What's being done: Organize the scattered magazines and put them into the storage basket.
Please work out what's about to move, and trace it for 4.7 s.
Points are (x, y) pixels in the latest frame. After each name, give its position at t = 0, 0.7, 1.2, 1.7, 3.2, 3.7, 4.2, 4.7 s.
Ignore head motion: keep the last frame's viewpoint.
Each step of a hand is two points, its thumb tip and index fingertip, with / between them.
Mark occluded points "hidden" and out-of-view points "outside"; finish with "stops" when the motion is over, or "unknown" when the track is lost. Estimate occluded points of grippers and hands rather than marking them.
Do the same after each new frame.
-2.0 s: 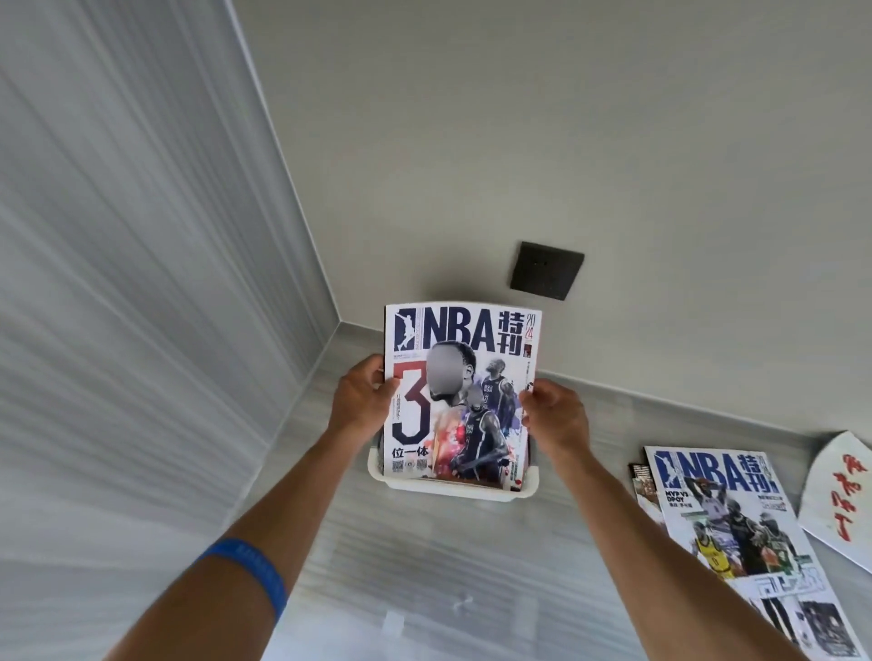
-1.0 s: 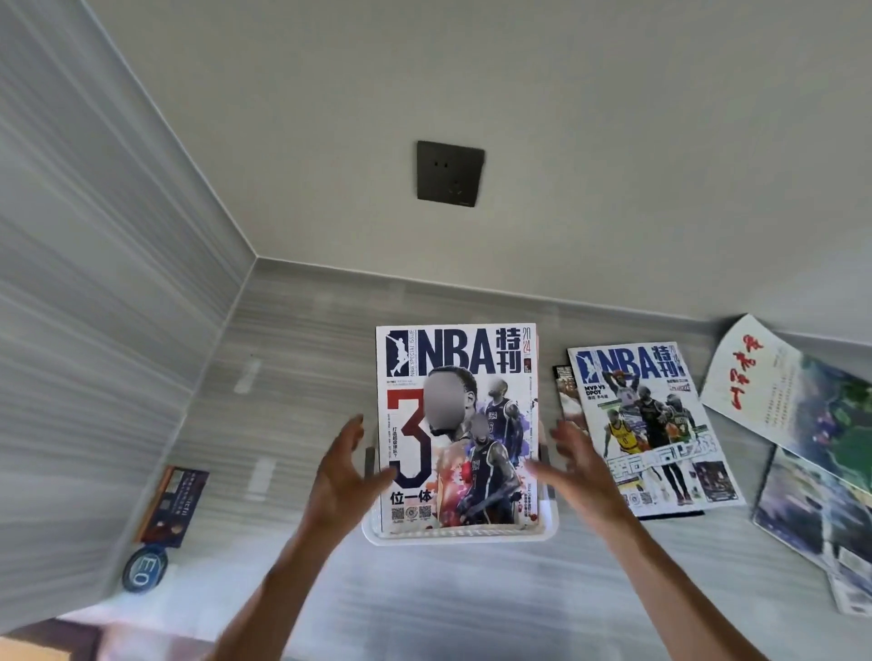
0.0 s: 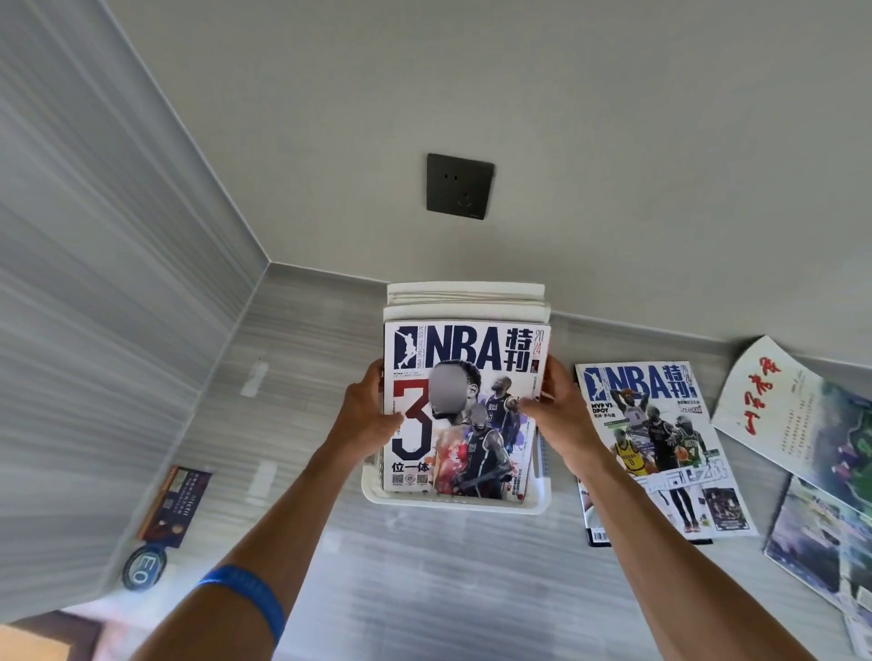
white NBA magazine with MVP vs DPOY cover: (662, 447) (662, 447) (701, 463) (619, 487) (446, 397) (423, 328) stops
black-bordered magazine with a girl in white: (594, 525) (594, 525) (594, 525) (594, 525) (594, 525) (718, 440) (537, 436) (457, 390)
left hand: (402, 419)/(400, 366) (435, 477)/(422, 428) (624, 514)/(637, 501) (617, 518)/(623, 506) (512, 469)/(525, 451) (584, 494)/(589, 481) (499, 463)/(487, 433) (404, 410)/(415, 391)
right hand: (514, 413)/(522, 363) (595, 505)/(622, 486) (694, 534)/(709, 549) (658, 564)/(676, 525) (594, 538)/(602, 491) (670, 481)/(669, 467) (553, 479)/(586, 416) (514, 427)/(500, 408)

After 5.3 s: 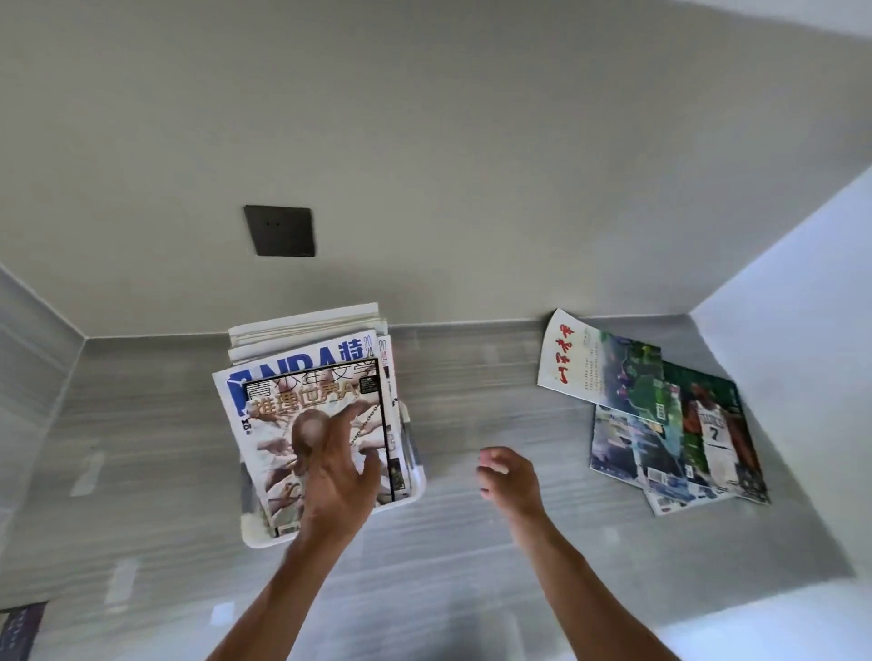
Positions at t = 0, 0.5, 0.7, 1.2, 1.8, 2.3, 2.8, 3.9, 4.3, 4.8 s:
white and green magazine with red calligraphy: (604, 368) (604, 368) (604, 368) (616, 379) (548, 474) (392, 393) (325, 433) (309, 345) stops
magazine with pink title and woman in blue: (638, 447) (638, 447) (638, 447) (638, 447) (638, 447) (638, 447) (638, 447) (638, 447) (639, 427) (587, 426)
left hand: (382, 452)/(371, 411) (563, 454)/(554, 411) (590, 452)/(580, 415) (572, 499)/(571, 477) (528, 480)/(528, 466) (309, 450)/(327, 427) (245, 474)/(249, 462) (588, 477)/(580, 445) (619, 493)/(614, 465) (585, 428)/(577, 434)
right hand: (484, 478)/(479, 462) (632, 459)/(624, 444) (644, 425)/(647, 401) (642, 443)/(641, 434) (579, 507)/(572, 473) (456, 425)/(451, 419) (391, 425)/(382, 424) (678, 466)/(684, 457) (667, 476)/(688, 466) (646, 477)/(638, 462)

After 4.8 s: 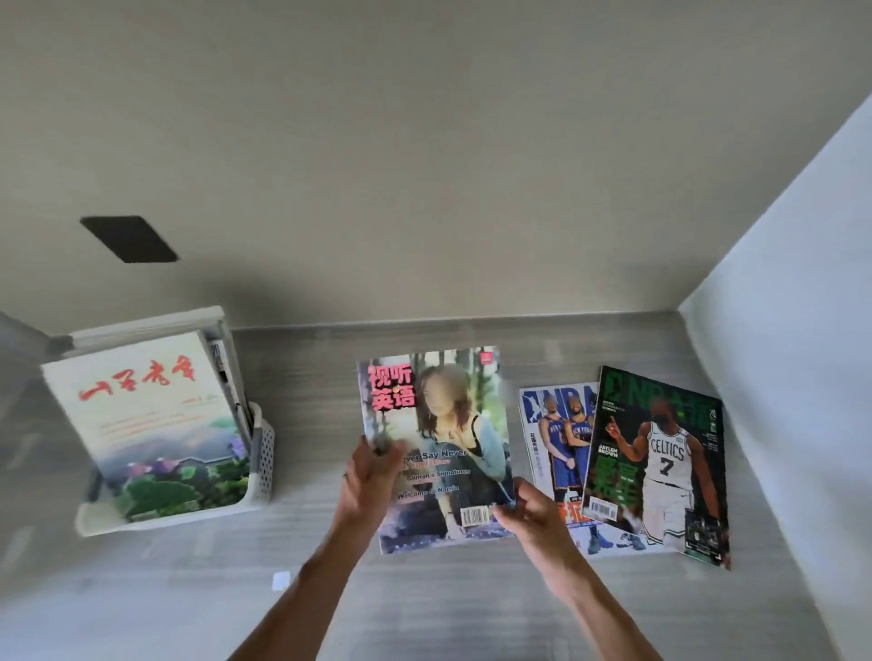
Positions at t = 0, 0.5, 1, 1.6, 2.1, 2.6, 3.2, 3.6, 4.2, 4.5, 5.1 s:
magazine with pink title and woman in blue: (439, 447) (325, 479) (139, 439) (176, 445) stops
dark green NBA magazine with Celtics player: (659, 463) (659, 463) (659, 463) (659, 463) (659, 463) (590, 485) (523, 521) (474, 512) (358, 501) (291, 518) (88, 395)
left hand: (401, 452)/(395, 457) (260, 498)/(260, 502) (42, 451)/(49, 447) (102, 478)/(102, 441) (429, 500)/(433, 443) (495, 518)/(500, 475) (471, 600)/(476, 567) (493, 495)/(489, 475) (261, 533)/(259, 525) (195, 555)/(196, 551) outside
right hand: (489, 516)/(485, 497) (372, 463)/(359, 462) (177, 409)/(157, 404) (242, 437)/(241, 412) (556, 512)/(565, 490) (507, 564)/(540, 516) (570, 547)/(582, 542) (455, 544)/(470, 532) (400, 521)/(406, 526) (349, 518)/(349, 533) (142, 386)/(132, 400)

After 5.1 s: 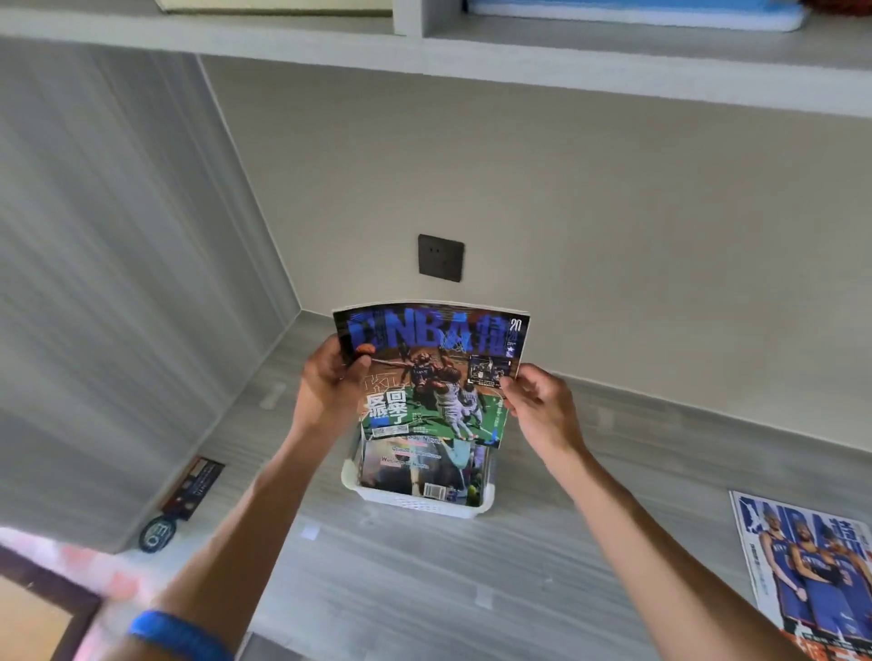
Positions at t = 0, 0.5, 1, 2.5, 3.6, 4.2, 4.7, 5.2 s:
white plastic storage basket: (420, 499) (420, 499) (420, 499) (420, 499) (420, 499) (420, 499) (417, 496) (440, 567)
dark green NBA magazine with Celtics player: (432, 375) (423, 424) (420, 417) stops
NBA magazine with Knicks and Wolves covers: (811, 579) (811, 579) (811, 579) (744, 555) (504, 553) (422, 411) (415, 412) (415, 412)
left hand: (368, 362)/(375, 337) (370, 402)/(374, 386) (499, 488)/(497, 455) (812, 573)/(789, 560) (446, 567)/(452, 574) (364, 407)/(368, 390) (359, 476)/(357, 443) (377, 558)/(374, 511)
right hand: (499, 383)/(497, 392) (472, 421)/(473, 408) (604, 557)/(610, 543) (800, 660)/(794, 616) (569, 581)/(573, 597) (471, 417)/(464, 407) (454, 531)/(449, 490) (492, 617)/(485, 571)

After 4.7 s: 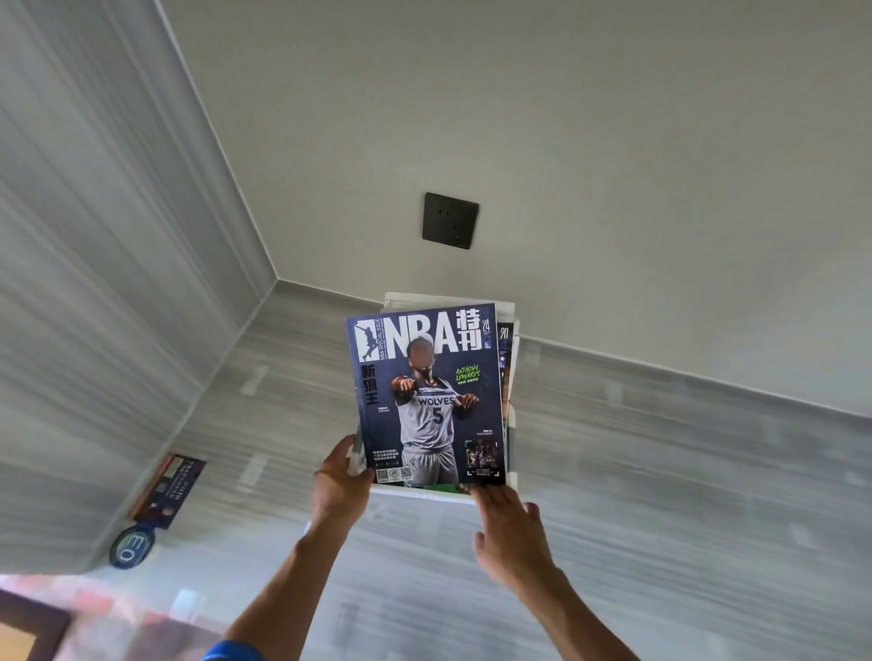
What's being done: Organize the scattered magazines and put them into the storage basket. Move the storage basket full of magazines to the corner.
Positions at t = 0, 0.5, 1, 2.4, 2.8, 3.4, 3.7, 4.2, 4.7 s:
white plastic storage basket: (433, 488) (471, 567) (488, 575) (488, 575) (488, 575) (488, 575) (476, 569) (490, 575) (403, 557)
NBA magazine with Knicks and Wolves covers: (428, 398) (428, 398) (480, 480) (491, 531) (493, 532) (503, 549) (501, 544) (492, 509) (391, 506)
stack of magazines: (450, 300) (450, 300) (483, 369) (493, 463) (499, 469) (505, 494) (509, 480) (482, 419) (372, 429)
left hand: (371, 472)/(365, 435) (400, 562)/(391, 510) (450, 438)/(409, 388) (460, 529)/(430, 446) (442, 542)/(434, 491) (452, 550)/(417, 494) (429, 576)/(394, 567) (441, 585)/(427, 564) (379, 593)/(343, 575)
right hand: (482, 526)/(471, 482) (529, 615)/(516, 566) (526, 458)/(562, 403) (545, 548)/(552, 477) (534, 538)/(550, 538) (546, 565)/(538, 539) (562, 543)/(561, 471) (546, 496)/(541, 420) (444, 475)/(422, 420)

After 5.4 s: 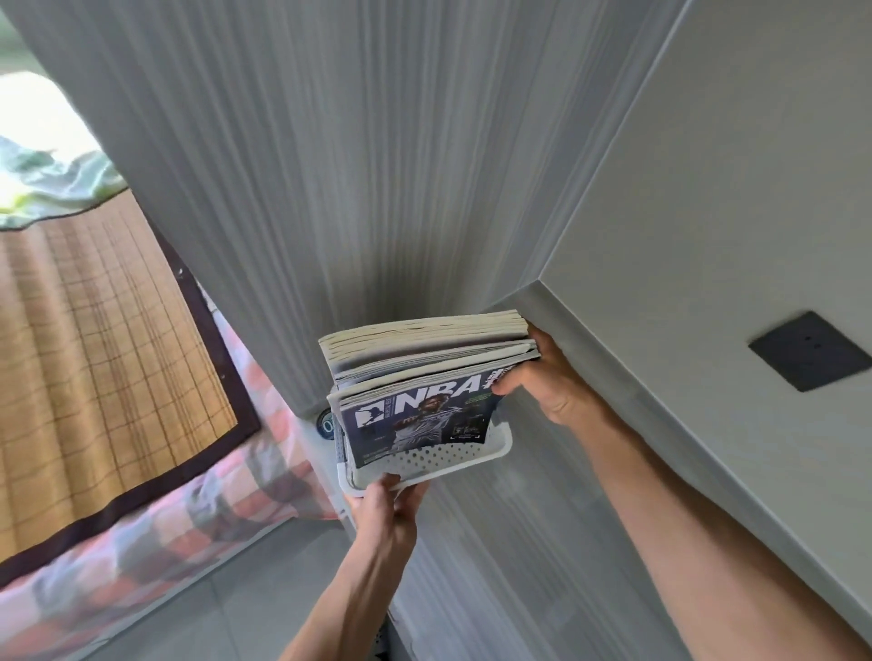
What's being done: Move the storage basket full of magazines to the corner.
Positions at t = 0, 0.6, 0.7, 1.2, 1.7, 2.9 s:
white plastic storage basket: (425, 457) (395, 421) (394, 422) (397, 425) (404, 419) (404, 419)
NBA magazine with Knicks and Wolves covers: (425, 414) (396, 385) (395, 382) (394, 371) (394, 368) (392, 358)
stack of magazines: (428, 349) (394, 328) (388, 327) (371, 302) stops
left hand: (402, 481)/(373, 465) (390, 445)/(358, 440) (374, 457)/(326, 444) (349, 461)/(337, 428) (351, 410)/(298, 359) (358, 398)/(324, 371)
right hand: (495, 394)/(478, 338) (457, 332)/(438, 282) (452, 332)/(433, 281) (429, 419)/(423, 419) (458, 346)/(483, 306) (437, 340)/(425, 311)

